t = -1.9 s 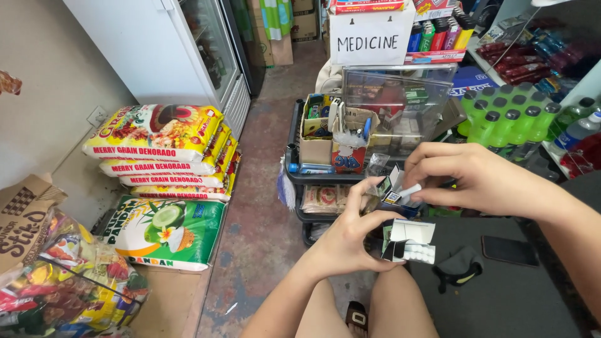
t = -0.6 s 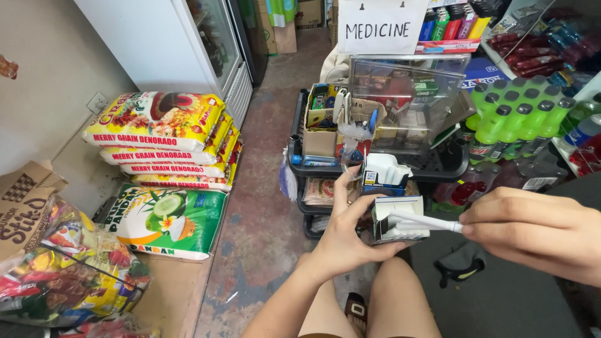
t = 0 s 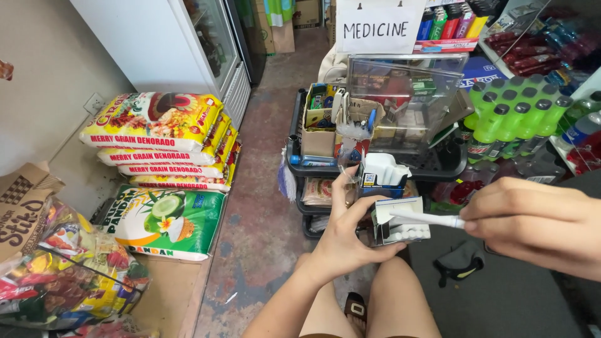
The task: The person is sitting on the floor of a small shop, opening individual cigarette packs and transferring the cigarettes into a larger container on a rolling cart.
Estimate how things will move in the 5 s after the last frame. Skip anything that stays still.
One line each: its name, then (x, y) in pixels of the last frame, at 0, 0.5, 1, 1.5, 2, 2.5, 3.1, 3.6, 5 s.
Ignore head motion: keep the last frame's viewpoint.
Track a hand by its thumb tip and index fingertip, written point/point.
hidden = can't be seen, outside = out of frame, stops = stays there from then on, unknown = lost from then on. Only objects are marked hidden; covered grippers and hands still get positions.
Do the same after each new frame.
blue cigarette pack with loose cellophane: (382, 178) (378, 178) (379, 181) (379, 180) (385, 188) (389, 191) (386, 184) (382, 183) (376, 178)
blue flip-top cigarette pack: (398, 223) (394, 222) (401, 226) (394, 225) (406, 242) (409, 241) (403, 235) (397, 230) (396, 221)
white cigarette: (428, 219) (425, 233) (426, 235) (407, 227) hidden hidden hidden hidden hidden
white cigarette: hidden hidden hidden hidden hidden (407, 198) (432, 187) (429, 245) (430, 236)
left hand: (402, 244)/(388, 199) (398, 244)/(384, 200) (397, 246)/(391, 204) (397, 243)/(385, 201) (402, 256)/(396, 216) (403, 245)/(399, 214) (398, 252)/(393, 212) (398, 250)/(386, 206) (397, 239)/(382, 198)
right hand: (488, 247)/(469, 237) (486, 270)/(467, 258) (469, 253)/(448, 241) (433, 243)/(410, 222) (422, 213)/(406, 192) (419, 207)/(418, 191) (479, 196)/(474, 180) (485, 255)/(475, 244) (483, 255)/(473, 240)

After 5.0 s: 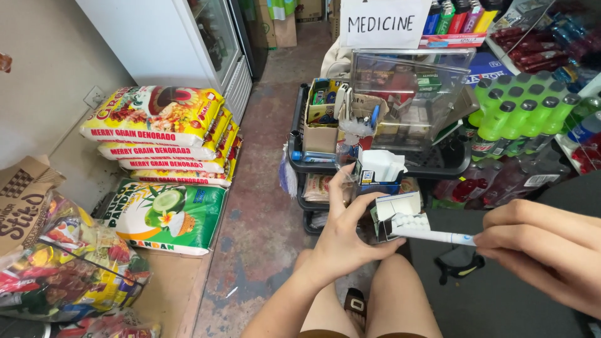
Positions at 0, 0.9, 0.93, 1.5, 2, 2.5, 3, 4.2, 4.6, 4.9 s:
blue cigarette pack with loose cellophane: (379, 176) (366, 173) (366, 172) (363, 172) (373, 174) (374, 173) (375, 175) (345, 184) (356, 189) (385, 206)
blue flip-top cigarette pack: (399, 220) (395, 214) (395, 214) (394, 213) (393, 213) (388, 216) (392, 218) (378, 234) (386, 235) (400, 260)
white cigarette: (434, 236) (416, 211) (415, 214) (410, 215) (420, 218) (395, 216) hidden hidden hidden hidden
left hand: (400, 238)/(385, 196) (393, 232)/(379, 193) (393, 231)/(378, 193) (394, 230)/(376, 193) (400, 238)/(382, 195) (400, 237)/(383, 197) (401, 243)/(382, 196) (391, 248)/(363, 209) (394, 250)/(373, 212) (400, 277)/(391, 234)
right hand: (489, 256)/(478, 240) (436, 210)/(435, 207) (437, 211)/(434, 210) (445, 217)/(420, 199) (463, 217)/(450, 205) (416, 227)/(403, 210) (420, 223)/(395, 200) (466, 286)/(430, 227) (439, 221)/(425, 179) (419, 219)/(413, 159)

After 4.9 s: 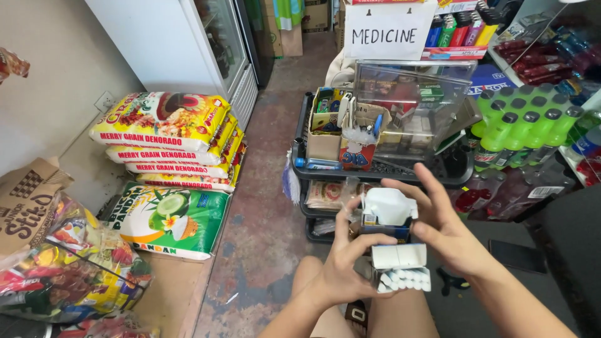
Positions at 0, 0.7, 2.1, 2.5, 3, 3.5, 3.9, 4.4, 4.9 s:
blue cigarette pack with loose cellophane: (386, 214) (410, 214) (462, 223) (437, 213) (399, 187) (370, 183) (375, 183) (358, 188) (351, 195)
blue flip-top cigarette pack: (400, 269) (400, 268) (386, 257) (422, 261) (417, 240) (403, 230) (405, 233) (397, 236) (396, 235)
left hand: (400, 285)/(391, 242) (399, 290)/(392, 243) (391, 281)/(386, 236) (420, 285)/(421, 238) (417, 255)/(405, 217) (404, 241)/(384, 210) (406, 247)/(388, 212) (404, 245)/(379, 217) (398, 242)/(379, 219)
right hand: (419, 227)/(413, 169) (422, 225)/(438, 187) (474, 232)/(496, 189) (446, 232)/(462, 184) (482, 218)/(482, 171) (432, 263)/(431, 238) (415, 261)/(414, 244) (432, 268)/(427, 246) (426, 258)/(428, 235)

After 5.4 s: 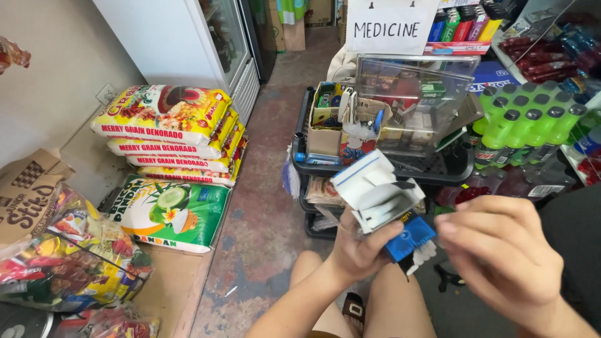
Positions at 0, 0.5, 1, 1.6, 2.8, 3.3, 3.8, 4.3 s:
blue cigarette pack with loose cellophane: (379, 197) (383, 195) (378, 193) (373, 182) (362, 177) (393, 198) (398, 198) (375, 174)
blue flip-top cigarette pack: (410, 243) (414, 256) (411, 252) (402, 236) (396, 224) (413, 260) (418, 252) (403, 226)
white cigarette: hidden hidden hidden hidden hidden hidden (413, 215) (497, 218)
left hand: (400, 237)/(397, 226) (404, 244)/(406, 230) (401, 238)/(400, 227) (401, 241)/(386, 216) (398, 235)/(378, 206) (406, 251)/(409, 232) (409, 250)/(403, 229) (403, 239)/(385, 205)
right hand: (446, 243)/(441, 227) (423, 230)/(391, 213) (401, 229)/(388, 208) (467, 216)/(471, 196) (447, 245)/(442, 231) (428, 239)/(397, 222) (430, 223)/(438, 212) (547, 223)/(552, 219)

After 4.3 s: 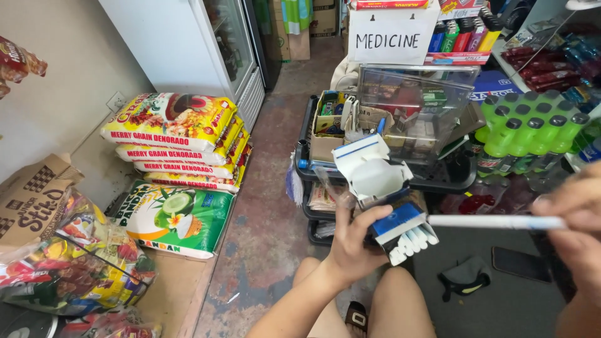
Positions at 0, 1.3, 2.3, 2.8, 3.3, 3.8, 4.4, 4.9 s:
blue cigarette pack with loose cellophane: (376, 178) (379, 187) (368, 183) (356, 177) (358, 182) (365, 182) (403, 201) (398, 196)
blue flip-top cigarette pack: (403, 230) (407, 236) (399, 232) (391, 228) (393, 233) (398, 235) (415, 267) (417, 250)
white cigarette: (496, 222) (448, 249) (419, 230) hidden hidden hidden hidden hidden
left hand: (404, 243)/(385, 209) (403, 242)/(390, 217) (398, 239)/(384, 214) (392, 228)/(374, 208) (393, 237)/(377, 215) (395, 237)/(382, 217) (405, 254)/(404, 233) (403, 241)/(402, 228)
right hand: (545, 227)/(549, 223) (476, 294)/(468, 269) (434, 250)/(427, 233) (444, 256)/(431, 234) (430, 257)/(419, 236) (451, 226)/(440, 207) (426, 246)/(400, 231) (463, 229)/(466, 218)

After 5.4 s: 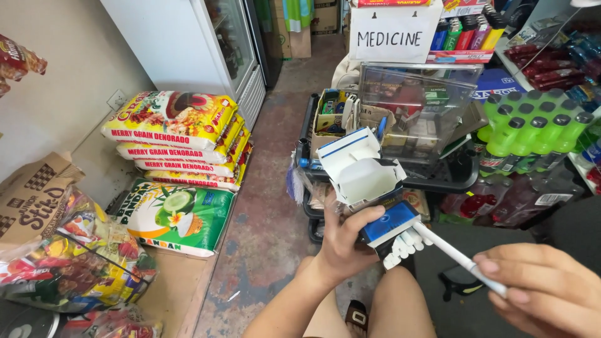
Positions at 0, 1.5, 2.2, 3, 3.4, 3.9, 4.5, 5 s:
blue cigarette pack with loose cellophane: (363, 177) (374, 179) (372, 169) (378, 172) (383, 177) (377, 179) (378, 180) (388, 196)
blue flip-top cigarette pack: (394, 231) (401, 234) (397, 225) (398, 214) (396, 232) (407, 239) (406, 239) (409, 244)
white cigarette: (459, 258) (442, 243) hidden hidden hidden hidden hidden hidden
left hand: (396, 234)/(377, 210) (400, 241)/(385, 213) (401, 242)/(381, 201) (390, 229)/(383, 196) (390, 236)/(383, 205) (402, 243)/(388, 208) (401, 238)/(390, 207) (412, 255)/(400, 227)
right hand: (497, 293)/(494, 280) (477, 278)/(464, 259) (451, 244)/(449, 216) (412, 233)/(419, 215) (408, 249)/(417, 217) (411, 253)/(418, 225) (418, 251)/(431, 230) (440, 253)/(446, 230)

